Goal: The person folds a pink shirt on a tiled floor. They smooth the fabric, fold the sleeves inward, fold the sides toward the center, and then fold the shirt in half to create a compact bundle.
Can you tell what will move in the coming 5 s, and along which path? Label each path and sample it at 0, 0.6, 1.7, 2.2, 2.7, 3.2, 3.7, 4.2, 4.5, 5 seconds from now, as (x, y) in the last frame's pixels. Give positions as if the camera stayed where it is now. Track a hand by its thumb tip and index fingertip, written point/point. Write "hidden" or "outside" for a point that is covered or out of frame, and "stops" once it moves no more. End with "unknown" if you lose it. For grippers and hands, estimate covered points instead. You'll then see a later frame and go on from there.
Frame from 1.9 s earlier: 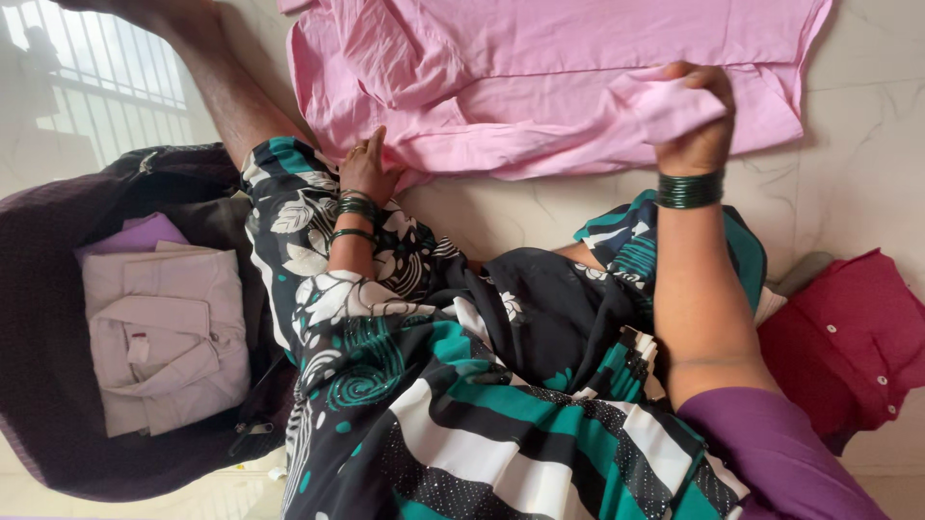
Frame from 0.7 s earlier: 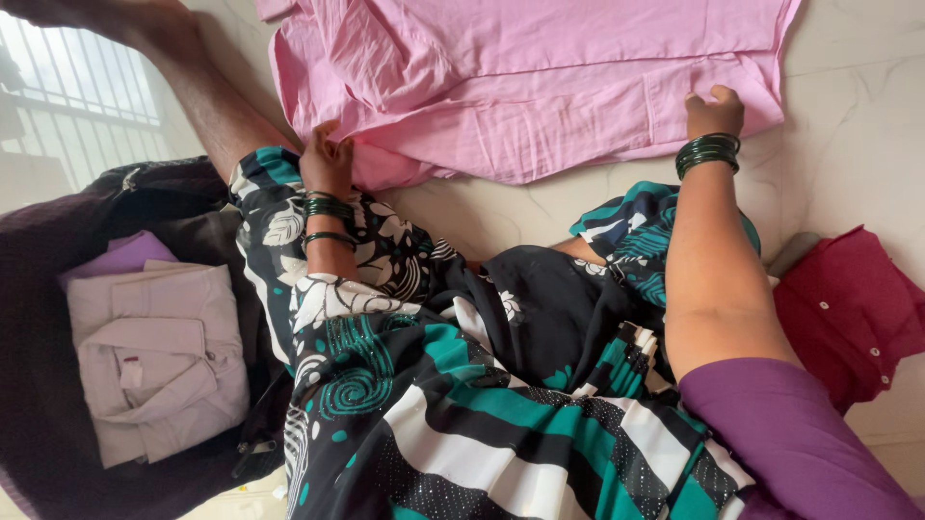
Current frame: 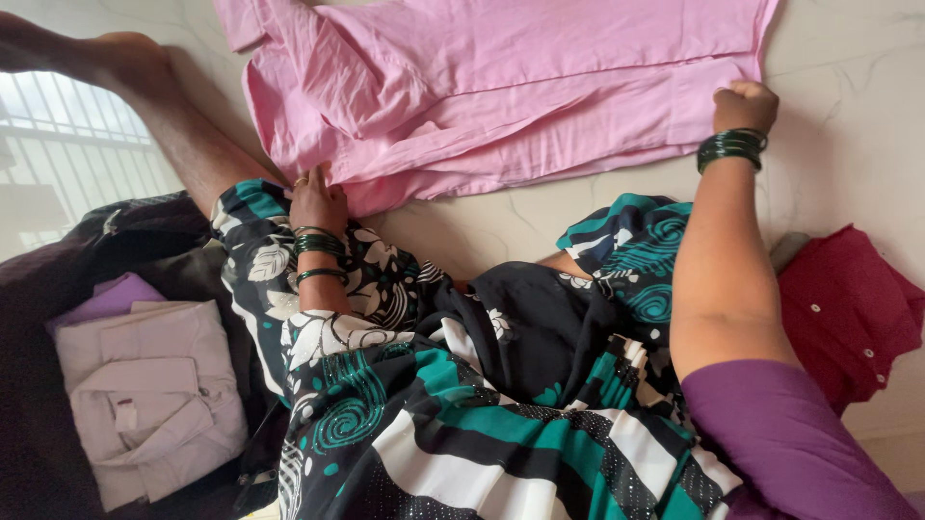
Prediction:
pink shirt: (506, 90) (512, 84) (514, 71) (512, 76) (512, 66) (509, 56) (510, 55) (506, 56) (511, 50) (509, 62)
left hand: (332, 183)/(325, 164) (411, 151)/(409, 131) (503, 112)/(491, 68) (465, 169)/(446, 141) (447, 102)/(432, 88) (481, 100)/(478, 62) (429, 91)/(415, 66) (397, 78)/(385, 75) (399, 111)/(390, 105) (417, 81)/(411, 67)
right hand: (720, 89)/(728, 86) (687, 84)/(708, 73) (743, 60)/(759, 46) (774, 63)/(792, 53) (763, 49)/(777, 34) (743, 23)/outside (751, 44)/(757, 27) (735, 43)/(753, 18) (788, 34)/(796, 22) (779, 36)/(787, 24)

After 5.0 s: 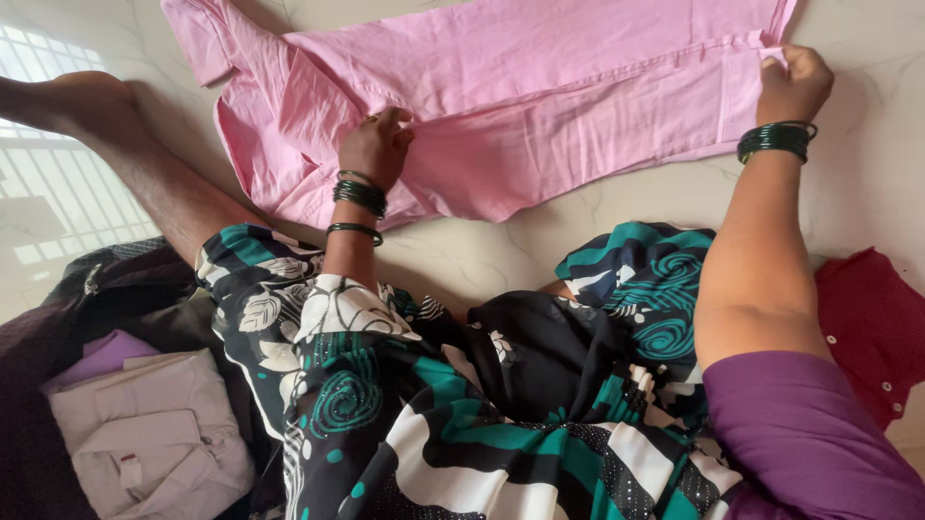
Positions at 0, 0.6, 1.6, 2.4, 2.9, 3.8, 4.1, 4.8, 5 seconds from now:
pink shirt: (499, 104) (498, 99) (494, 90) (503, 89) (477, 89) (509, 89) (502, 80) (493, 86) (488, 84)
left hand: (408, 132)/(401, 119) (474, 149)/(449, 100) (479, 154)/(449, 104) (266, 19)/(226, 8) outside (323, 40)/outside (304, 19)/(300, 17) (287, 17)/(285, 20) outside
right hand: (771, 60)/(778, 48) (745, 40)/outside (544, 93)/(593, 32) (483, 135)/(514, 78) (487, 133)/(515, 76) (493, 135)/(504, 84) (518, 179)/(522, 153) (707, 74)/(698, 64) (751, 20)/(742, 10)

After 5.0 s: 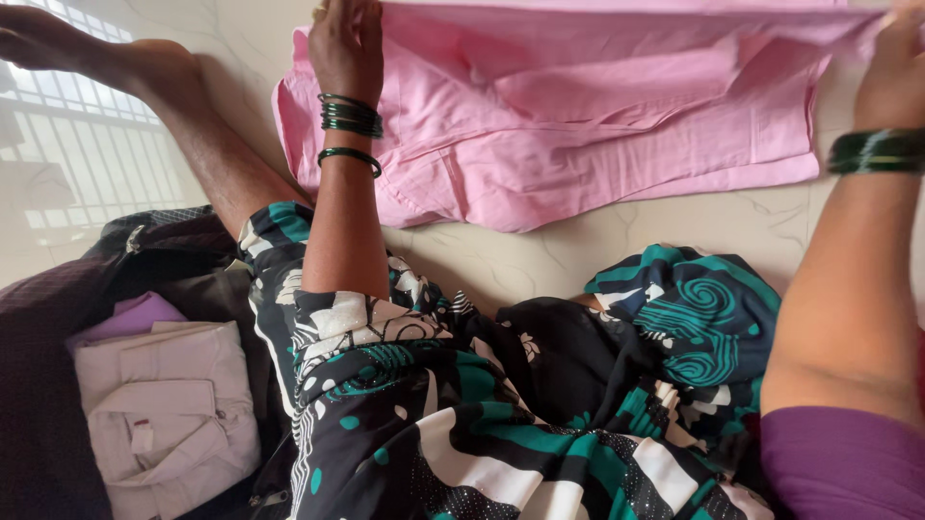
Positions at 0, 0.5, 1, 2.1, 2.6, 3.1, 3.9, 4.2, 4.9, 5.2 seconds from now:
pink shirt: (552, 113) (554, 99) (555, 102) (566, 109) (546, 113) (553, 109) (587, 103) (584, 102) (583, 101) (568, 101)
left hand: (369, 6)/(364, 7) (419, 142)/(411, 129) (459, 114)/(429, 74) (482, 31)/outside (445, 110)/(407, 67) (438, 110)/(404, 72) (426, 96)/(381, 59) (434, 98)/(389, 62) (563, 136)/(543, 81) (528, 135)/(495, 84)
right hand: (825, 78)/(817, 67) (791, 121)/(781, 111) (778, 97)/(791, 72) (886, 64)/(885, 49) (846, 78)/(882, 34) (872, 56)/(882, 45) (759, 83)/(829, 34) (771, 74)/(842, 28) (568, 142)/(597, 82) (674, 93)/(725, 40)

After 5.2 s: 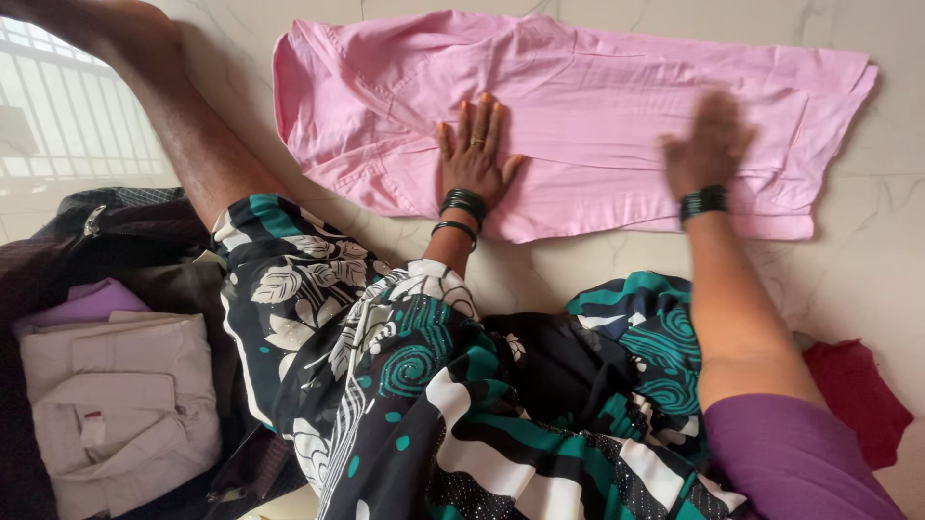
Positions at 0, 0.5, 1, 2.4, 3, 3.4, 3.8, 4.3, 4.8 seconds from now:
pink shirt: (564, 127) (558, 122) (554, 123) (543, 130) (518, 123) (475, 118) stops
left hand: (523, 156)/(496, 103) (507, 151)/(479, 95) (557, 147)/(540, 94) (560, 180)/(546, 126) (551, 159)/(544, 133) (552, 149)/(532, 127) (545, 164)/(532, 120) (575, 106)/(561, 112) (545, 131)/(533, 130)
right hand: (664, 131)/(714, 88) (755, 131)/(797, 99) (565, 156)/(588, 106) (756, 162)/(787, 171) (695, 140)/(715, 115) (689, 141)/(695, 124) (613, 170)/(615, 142) (583, 186)/(576, 157) (591, 162)/(590, 140)

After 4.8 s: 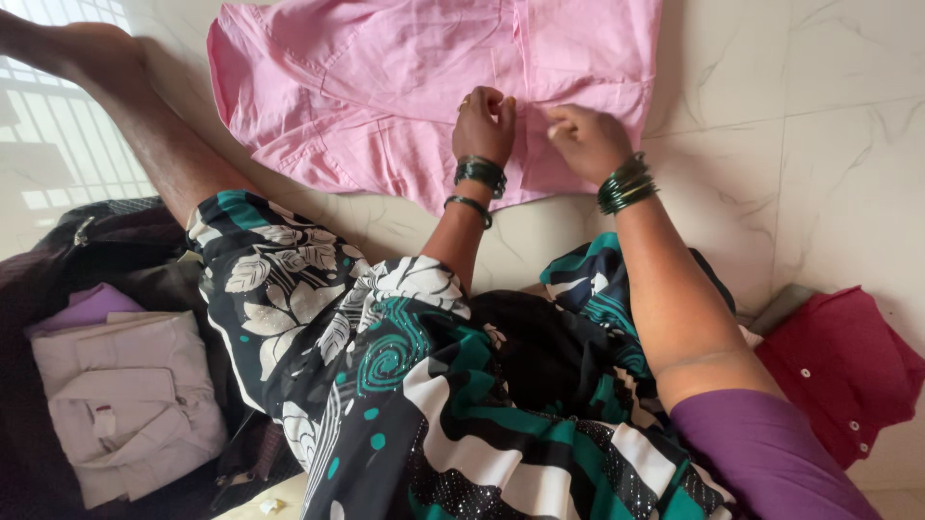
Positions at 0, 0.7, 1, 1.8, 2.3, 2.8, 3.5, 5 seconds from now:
pink shirt: (437, 94) (432, 92) (430, 91) (431, 93) (432, 93) (429, 96) (472, 153) (488, 178)
left hand: (510, 102)/(498, 101) (559, 140)/(531, 84) (543, 132)/(543, 114) (541, 110)/(538, 93) (589, 121)/(573, 62) (570, 127)/(548, 74) (513, 146)/(527, 130) (478, 232)/(457, 189)
right hand: (557, 128)/(555, 106) (621, 96)/(617, 73) (615, 99)/(608, 79) (610, 106)/(606, 88) (676, 63)/(681, 47) (614, 117)/(624, 106) (596, 161)/(602, 141) (514, 220)/(519, 201)

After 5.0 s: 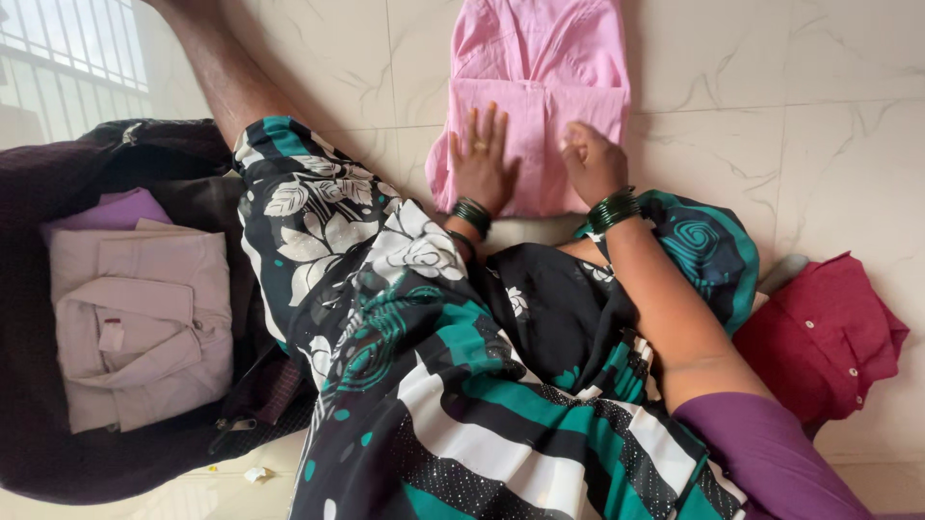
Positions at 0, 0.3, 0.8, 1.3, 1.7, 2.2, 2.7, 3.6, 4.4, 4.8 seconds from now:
pink shirt: (535, 104) (542, 98) (553, 92) (543, 92) (551, 88) (556, 82) (556, 79) (560, 71) (556, 71) (555, 78)
left hand: (516, 163)/(501, 114) (548, 209)/(543, 162) (549, 206)/(539, 155) (556, 200)/(535, 145) (543, 187)/(528, 136) (527, 118)/(501, 70) (559, 184)/(552, 122) (500, 57)/(469, 13) (564, 155)/(554, 108) (472, 197)/(451, 138)
right hand: (557, 147)/(563, 132) (506, 178)/(510, 140) (522, 132)/(523, 88) (583, 90)/(603, 64) (545, 134)/(570, 97) (545, 128)/(571, 87) (547, 127)/(571, 88) (547, 123)/(574, 78) (547, 126)/(569, 87) (620, 160)/(640, 114)

